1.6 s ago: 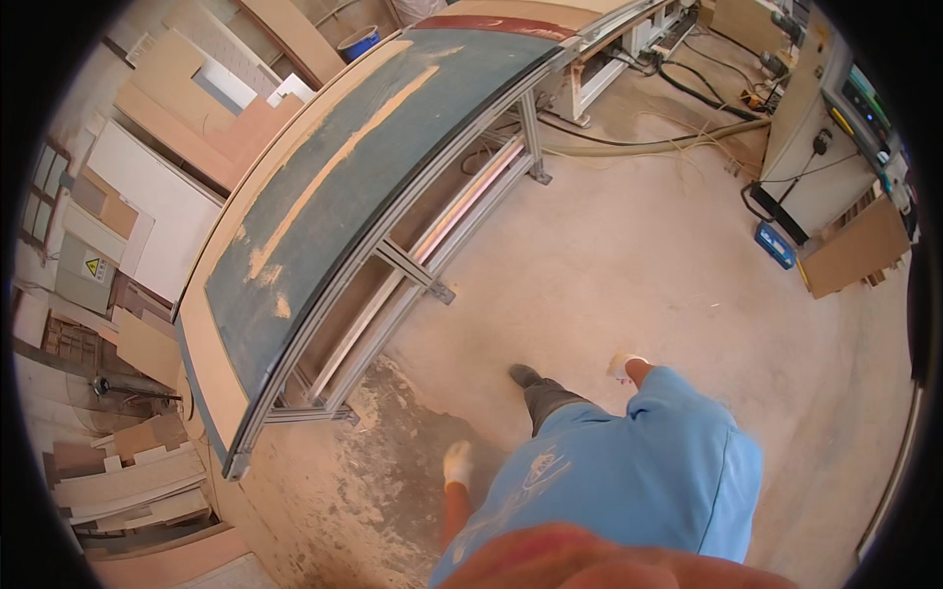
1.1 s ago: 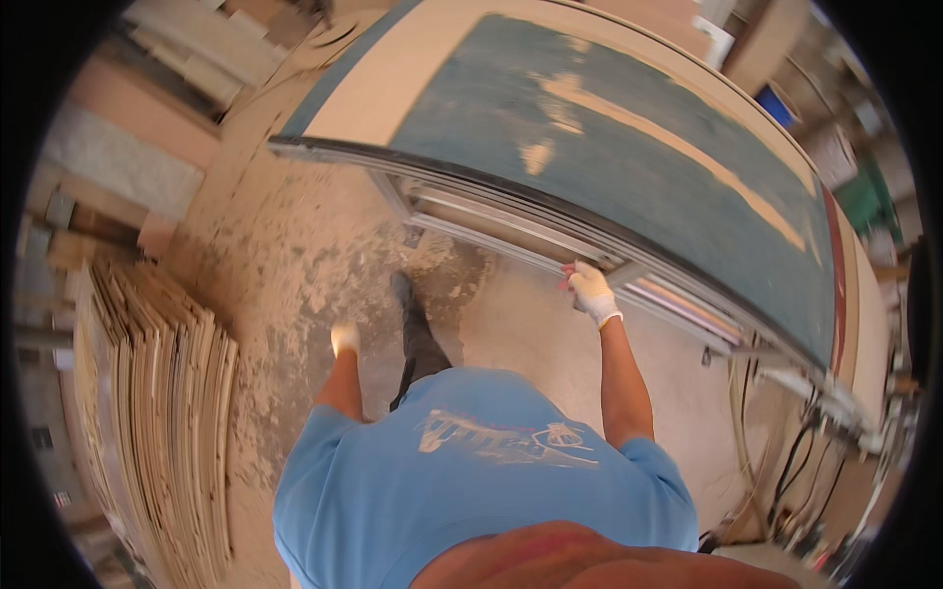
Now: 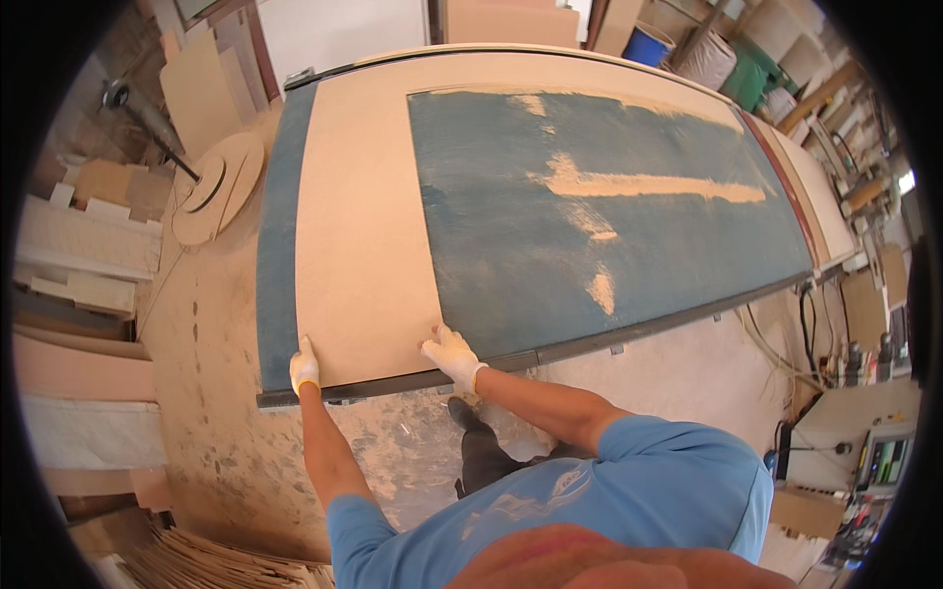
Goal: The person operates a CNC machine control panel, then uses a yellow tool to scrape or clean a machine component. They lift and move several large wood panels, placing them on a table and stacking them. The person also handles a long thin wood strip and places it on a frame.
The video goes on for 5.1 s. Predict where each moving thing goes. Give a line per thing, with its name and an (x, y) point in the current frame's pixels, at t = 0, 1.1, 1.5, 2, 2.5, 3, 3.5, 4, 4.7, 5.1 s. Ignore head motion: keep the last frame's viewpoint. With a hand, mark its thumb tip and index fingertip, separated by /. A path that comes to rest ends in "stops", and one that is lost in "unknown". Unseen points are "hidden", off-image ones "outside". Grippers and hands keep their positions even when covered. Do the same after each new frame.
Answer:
L-shaped wood panel: (358, 162) (650, 500) (656, 547) (653, 551) (717, 553) (736, 543) (679, 516) (640, 497) (663, 499) (710, 532)
left hand: (303, 335)/(308, 356) (610, 562)/(601, 550) (673, 573)/(666, 564) (710, 571)/(712, 577) (691, 584)/(688, 586) (706, 575)/(703, 570) (687, 552)/(687, 545) (701, 506)/(697, 506) (689, 435)/(675, 421) (719, 462)/(703, 449)
right hand: (424, 346)/(439, 328) (625, 515)/(621, 512) (647, 511)/(634, 510) (658, 509)/(652, 503) (718, 514)/(711, 512) (715, 399)/(707, 390) (682, 365)/(676, 346) (673, 387)/(671, 370) (671, 403)/(664, 389) (730, 349)/(726, 343)

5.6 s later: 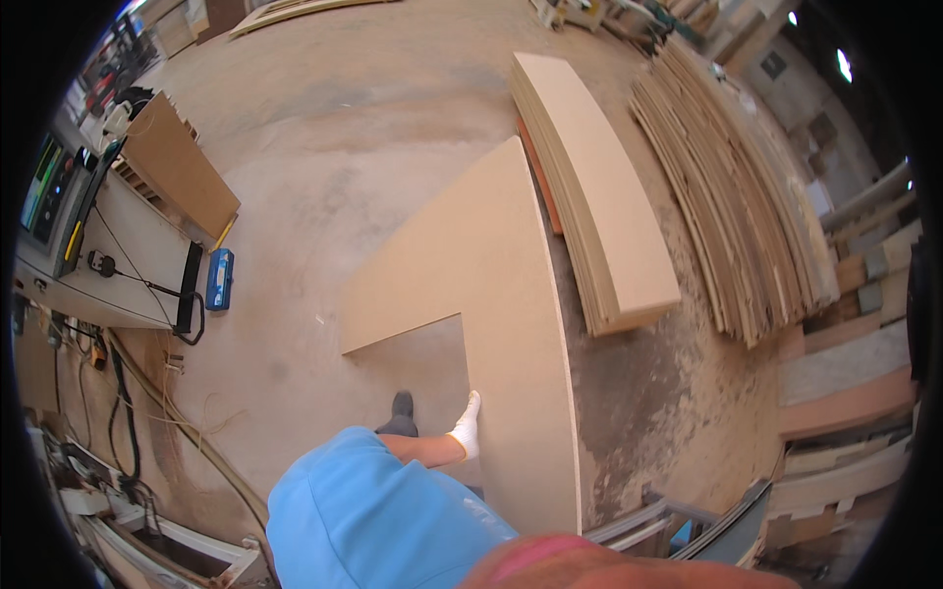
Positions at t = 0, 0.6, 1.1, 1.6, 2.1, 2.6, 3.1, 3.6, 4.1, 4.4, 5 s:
L-shaped wood panel: (471, 265) (379, 135) (324, 83) (301, 48) (277, 35) (263, 33) (246, 32) (234, 24) (215, 31) (212, 25) (213, 7)
left hand: (475, 390)/(499, 404) (415, 220)/(431, 233) (366, 132)/(383, 141) (329, 73)/(343, 79) (311, 48)/(322, 54) (291, 37)/(302, 40) (283, 28)/(293, 29) (272, 14)/(280, 16) (273, 6)/(280, 2) (269, 1)/outside outside
right hand: (561, 578)/(562, 576) (535, 377)/(549, 383) (476, 193)/(499, 201) (403, 88)/(423, 93) (377, 39)/(392, 40) (350, 15)/(362, 16) outside outside outside/(320, 0) (294, 6)/(298, 10) outside

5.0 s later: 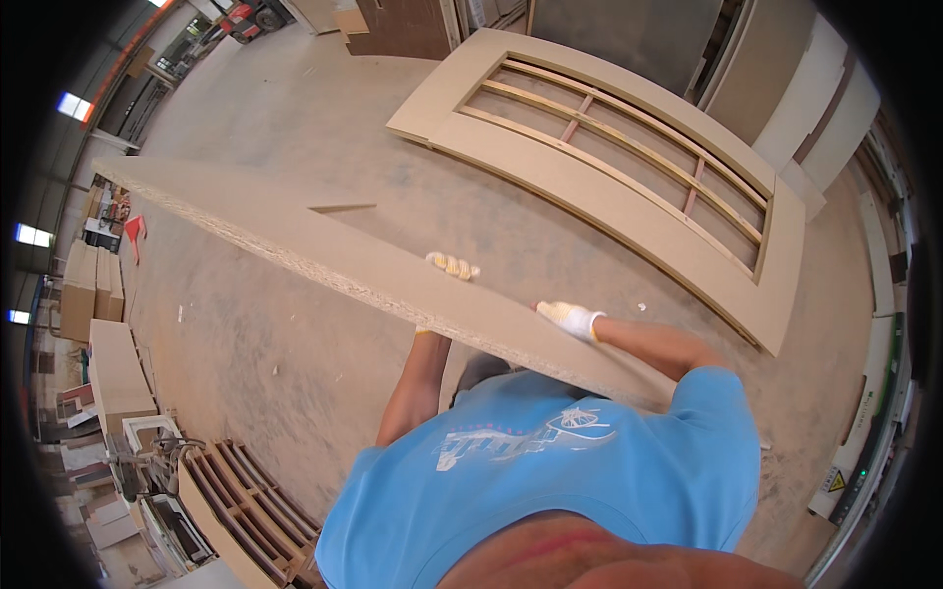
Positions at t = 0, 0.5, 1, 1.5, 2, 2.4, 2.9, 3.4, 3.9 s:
L-shaped wood panel: (250, 199) (312, 126) (374, 125) (385, 136) (405, 132) (414, 138) (410, 132) (411, 123) (415, 123)
left hand: (426, 261)/(437, 273) (447, 113)/(462, 111) (401, 126)/(424, 120) (394, 157)/(403, 167) (418, 152)/(424, 167) (420, 175)/(419, 195) (419, 166)/(417, 182) stops
right hand: (533, 307)/(535, 322) (545, 155)/(563, 176) (560, 143)/(572, 163) (550, 145)/(556, 160) (541, 139)/(547, 148) (518, 213)/(517, 223) (549, 226)/(543, 237) stops

